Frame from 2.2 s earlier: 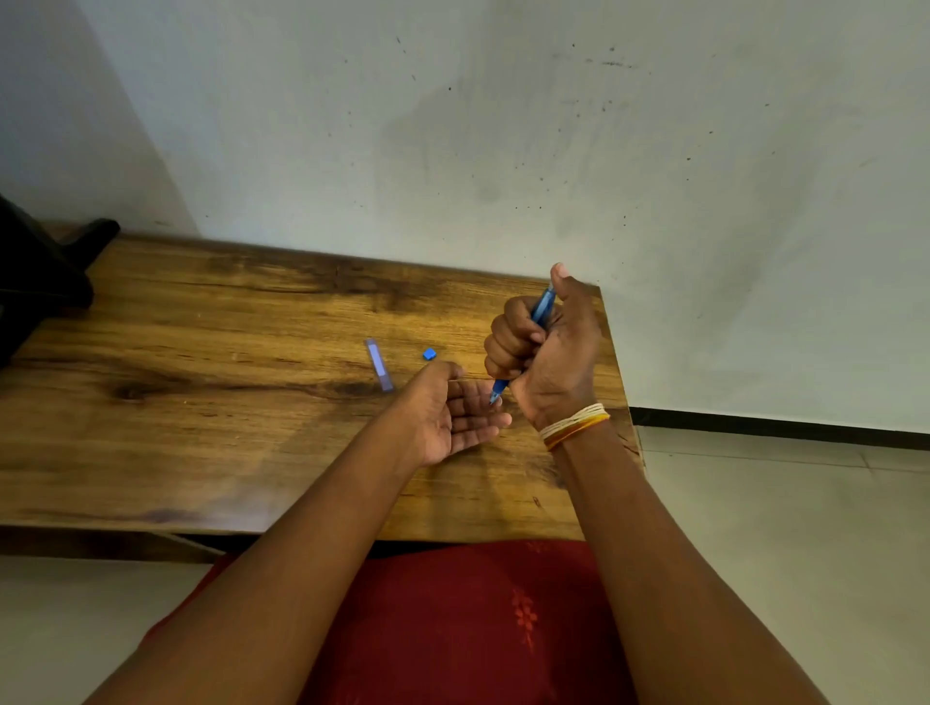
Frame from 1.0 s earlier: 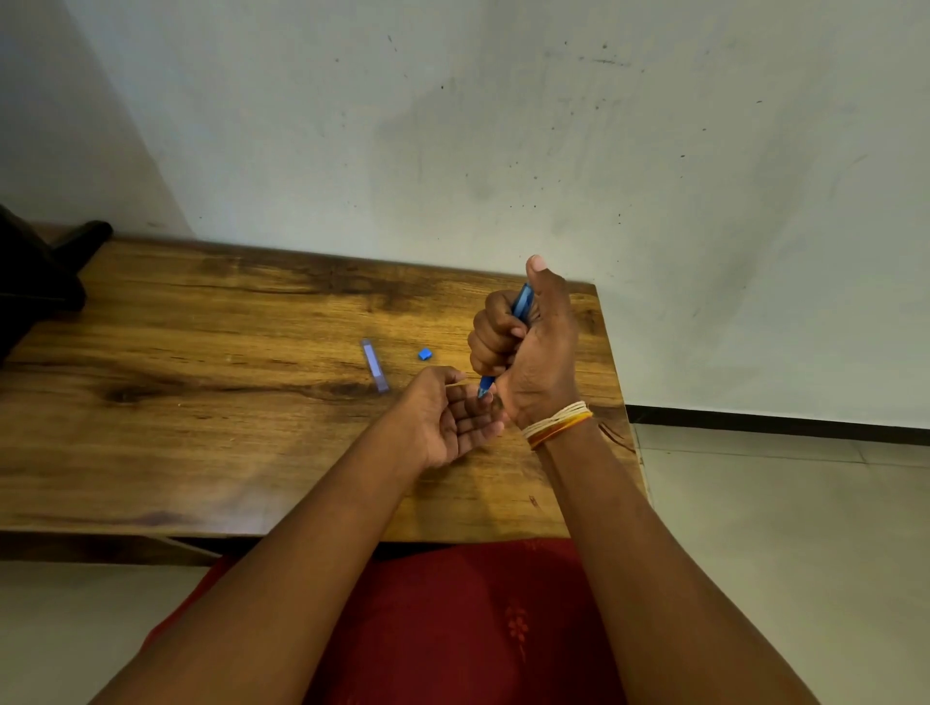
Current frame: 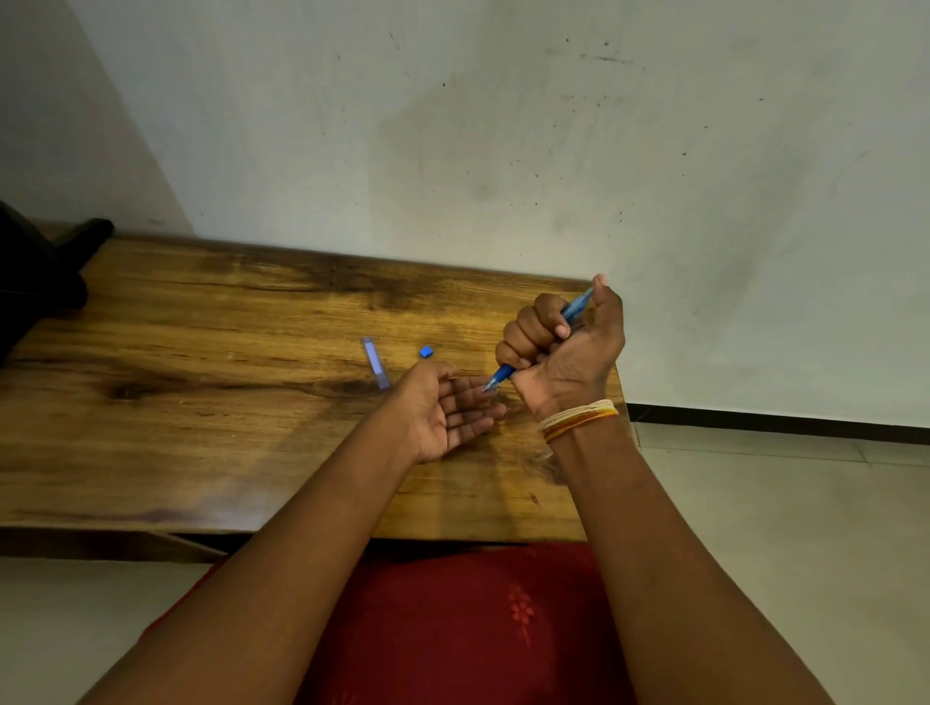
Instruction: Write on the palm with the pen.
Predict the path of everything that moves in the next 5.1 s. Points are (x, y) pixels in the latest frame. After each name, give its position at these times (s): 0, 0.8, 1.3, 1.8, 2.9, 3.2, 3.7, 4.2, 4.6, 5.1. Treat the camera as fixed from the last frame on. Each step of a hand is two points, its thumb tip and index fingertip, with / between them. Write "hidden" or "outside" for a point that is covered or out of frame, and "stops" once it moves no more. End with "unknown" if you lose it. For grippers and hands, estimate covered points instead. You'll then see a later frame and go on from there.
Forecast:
right hand: (591, 279)/(561, 336) (595, 289)/(570, 342) (549, 271)/(542, 333) (552, 270)/(538, 337) (569, 274)/(551, 332) (569, 272)/(550, 332) (574, 275)/(553, 332) (590, 283)/(563, 337) (595, 291)/(566, 338) (578, 278)/(556, 335)

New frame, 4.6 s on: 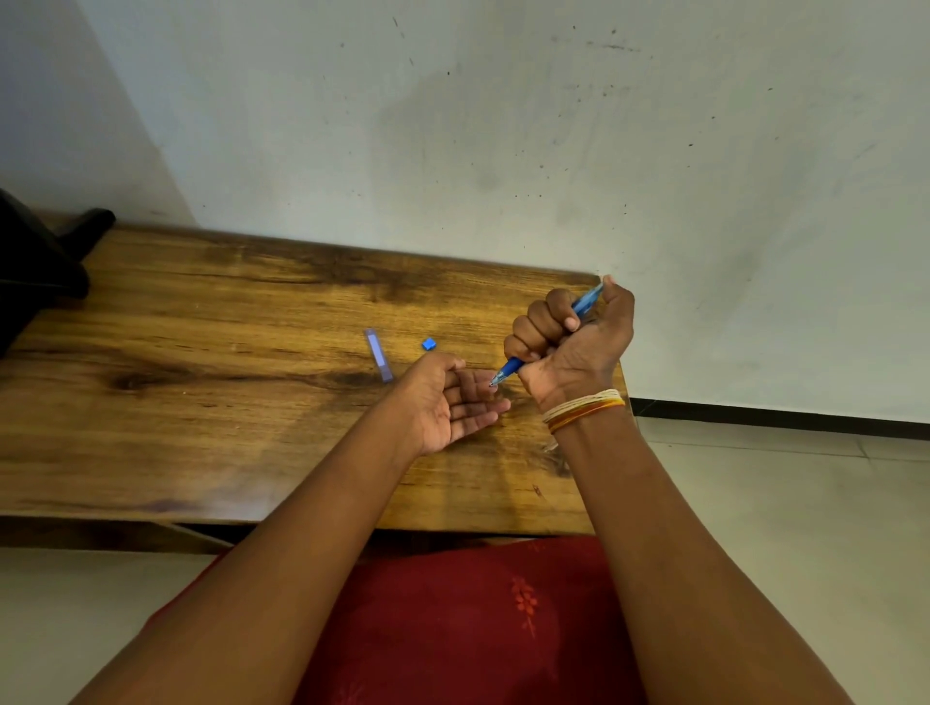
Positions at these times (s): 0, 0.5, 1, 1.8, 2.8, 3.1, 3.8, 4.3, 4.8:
left hand: (466, 370)/(498, 384) (468, 373)/(498, 387) (470, 375)/(497, 388) (467, 370)/(498, 384) (463, 342)/(511, 384) (467, 344)/(511, 384) (464, 349)/(507, 385) stops
right hand: (601, 281)/(572, 329) (584, 268)/(561, 325) (572, 265)/(556, 323) (587, 268)/(562, 326) (621, 290)/(589, 331) (614, 282)/(585, 328) (601, 263)/(576, 320) (614, 271)/(583, 323) (623, 288)/(589, 330)

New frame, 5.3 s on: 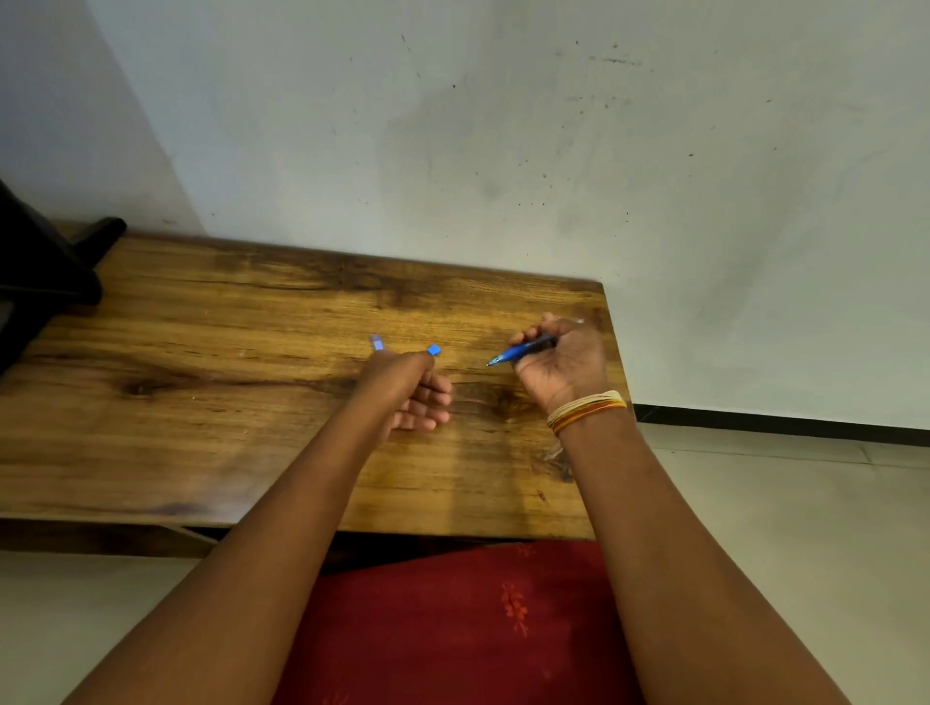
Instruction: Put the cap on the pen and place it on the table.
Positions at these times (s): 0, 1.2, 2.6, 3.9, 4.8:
blue pen: (536, 343) hidden hidden (496, 318) (496, 318)
translucent purple tube case: (379, 347) (370, 350) (367, 343) (348, 313) (367, 308)
small blue cap: (434, 350) (434, 350) hidden (404, 309) (422, 304)
left hand: (429, 365)/(446, 391) (390, 346)/(376, 361) (396, 351)/(396, 338) (378, 321)/(356, 306) (390, 310)/(389, 304)
right hand: (535, 331)/(538, 315) (468, 326)/(471, 326) (407, 314)/(408, 307) (408, 303)/(411, 304) (431, 310)/(427, 301)

